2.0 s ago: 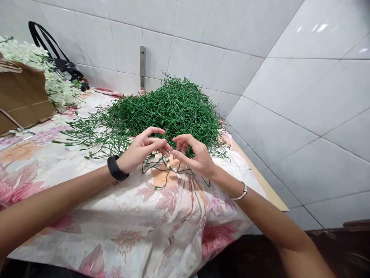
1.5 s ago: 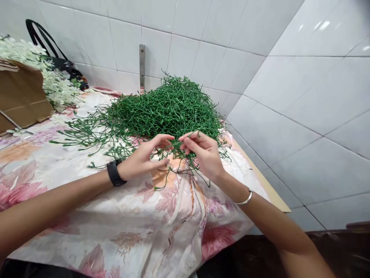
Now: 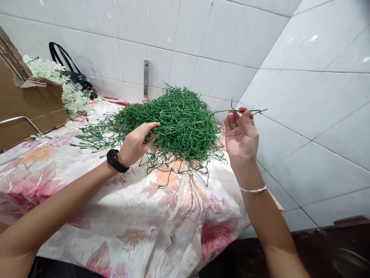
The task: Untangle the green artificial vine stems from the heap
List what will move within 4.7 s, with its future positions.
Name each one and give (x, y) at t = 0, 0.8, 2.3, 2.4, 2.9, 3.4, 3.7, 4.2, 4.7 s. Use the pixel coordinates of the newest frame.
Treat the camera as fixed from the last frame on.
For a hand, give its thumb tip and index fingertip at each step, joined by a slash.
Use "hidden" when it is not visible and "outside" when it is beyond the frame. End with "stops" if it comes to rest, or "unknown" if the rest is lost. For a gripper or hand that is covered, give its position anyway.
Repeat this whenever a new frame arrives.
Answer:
left hand: (156, 136)/(160, 124) (151, 108)/(193, 130) (167, 147)/(171, 139) (166, 147)/(171, 139) (167, 147)/(174, 138) (174, 151)/(178, 144) (175, 153)/(176, 147) (173, 151)/(175, 146) (175, 153)/(174, 149)
right hand: (248, 111)/(239, 108) (223, 111)/(216, 102) (191, 143)/(186, 135) (197, 139)/(188, 135) (182, 152)/(175, 148) (185, 145)/(180, 144) (183, 147)/(178, 145) (179, 152)/(176, 144) (178, 153)/(175, 147)

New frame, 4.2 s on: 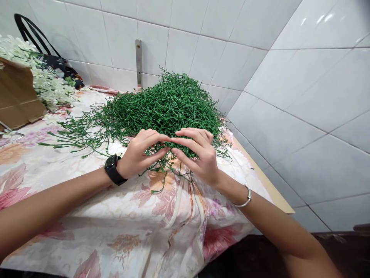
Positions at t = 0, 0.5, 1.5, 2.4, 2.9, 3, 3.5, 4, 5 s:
green artificial vine stem: hidden hidden (170, 156) (171, 153) (173, 151) (173, 150) (171, 149) (173, 149) (246, 111)
small tangle of green vine stems: hidden hidden (158, 157) (160, 157) (161, 159) (161, 159) (160, 159) (161, 161) (161, 166)
left hand: (168, 149)/(171, 142) (171, 151)/(170, 146) (169, 154)/(166, 155) (170, 153)/(169, 151) (170, 151)/(170, 149) (170, 151)/(169, 148) (169, 150)/(169, 147) (172, 154)/(170, 152) (171, 153)/(169, 153)
right hand: (176, 150)/(172, 141) (175, 151)/(171, 144) (174, 157)/(175, 158) (175, 155)/(177, 155) (179, 148)/(173, 145) (180, 147)/(172, 146) (175, 150)/(168, 144) (182, 146)/(175, 139) (259, 99)/(264, 95)

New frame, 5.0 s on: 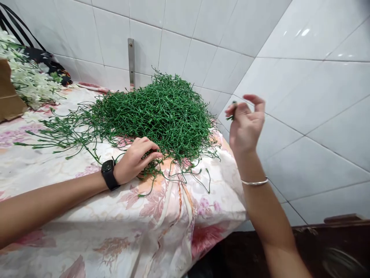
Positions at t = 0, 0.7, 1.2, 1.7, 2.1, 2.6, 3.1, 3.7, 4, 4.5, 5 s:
green artificial vine stem: hidden hidden (161, 152) (161, 156) (160, 154) (164, 153) (174, 148) (245, 113) hidden hidden hidden
small tangle of green vine stems: (150, 166) (150, 165) (148, 163) (148, 165) (146, 166) (145, 173) (145, 177) (144, 169) (147, 168) (149, 164) (149, 164)
left hand: (161, 153)/(158, 153) (162, 158)/(163, 149) (160, 152)/(162, 147) (159, 156)/(159, 154) (156, 154)/(159, 151) (161, 154)/(163, 156) (163, 154)/(158, 162) (151, 150)/(158, 157) (151, 150)/(160, 149) (159, 153)/(162, 142) (161, 159)/(163, 150)
right hand: (243, 102)/(248, 99) (158, 162)/(160, 157) (166, 153)/(170, 153) (167, 157)/(171, 158) (165, 155)/(163, 148) (167, 151)/(166, 142) (174, 143)/(178, 136) (253, 102)/(257, 104) (190, 131)/(190, 120) (163, 156)/(163, 150) (163, 158)/(161, 154)

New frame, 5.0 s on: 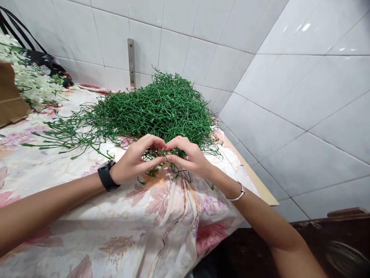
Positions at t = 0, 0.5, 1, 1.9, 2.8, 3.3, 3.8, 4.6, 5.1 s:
left hand: (165, 157)/(166, 149) (166, 159)/(169, 152) (164, 163)/(169, 160) (158, 160)/(166, 153) (164, 156)/(166, 153) (162, 154)/(168, 142) (161, 156)/(170, 140) (161, 149)/(161, 132) (159, 147)/(160, 129)
right hand: (167, 157)/(165, 152) (169, 157)/(168, 155) (170, 162)/(171, 162) (170, 155)/(166, 155) (168, 158)/(164, 155) (171, 149)/(168, 143) (182, 138)/(187, 132) (189, 135)/(183, 121) (181, 141)/(182, 113)

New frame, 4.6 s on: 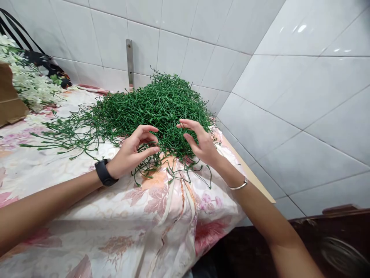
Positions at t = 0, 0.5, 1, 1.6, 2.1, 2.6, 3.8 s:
left hand: (159, 148)/(159, 131) (157, 147)/(158, 129) (159, 150)/(162, 138) (159, 152)/(164, 140) (164, 155)/(166, 148) (160, 155)/(164, 150) (163, 153)/(165, 145)
right hand: (187, 134)/(181, 121) (179, 140)/(180, 112) (166, 158)/(163, 143) (168, 153)/(164, 151) (170, 155)/(173, 156) (169, 153)/(170, 154) (167, 156)/(164, 158)

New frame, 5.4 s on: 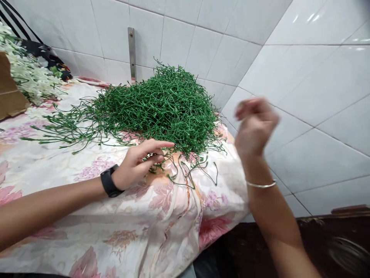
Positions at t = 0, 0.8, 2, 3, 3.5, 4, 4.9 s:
left hand: (166, 152)/(174, 140) (164, 141)/(166, 121) (166, 146)/(172, 139) (166, 149)/(168, 146) (165, 151)/(165, 148) (163, 153)/(166, 149) (166, 148)/(167, 146)

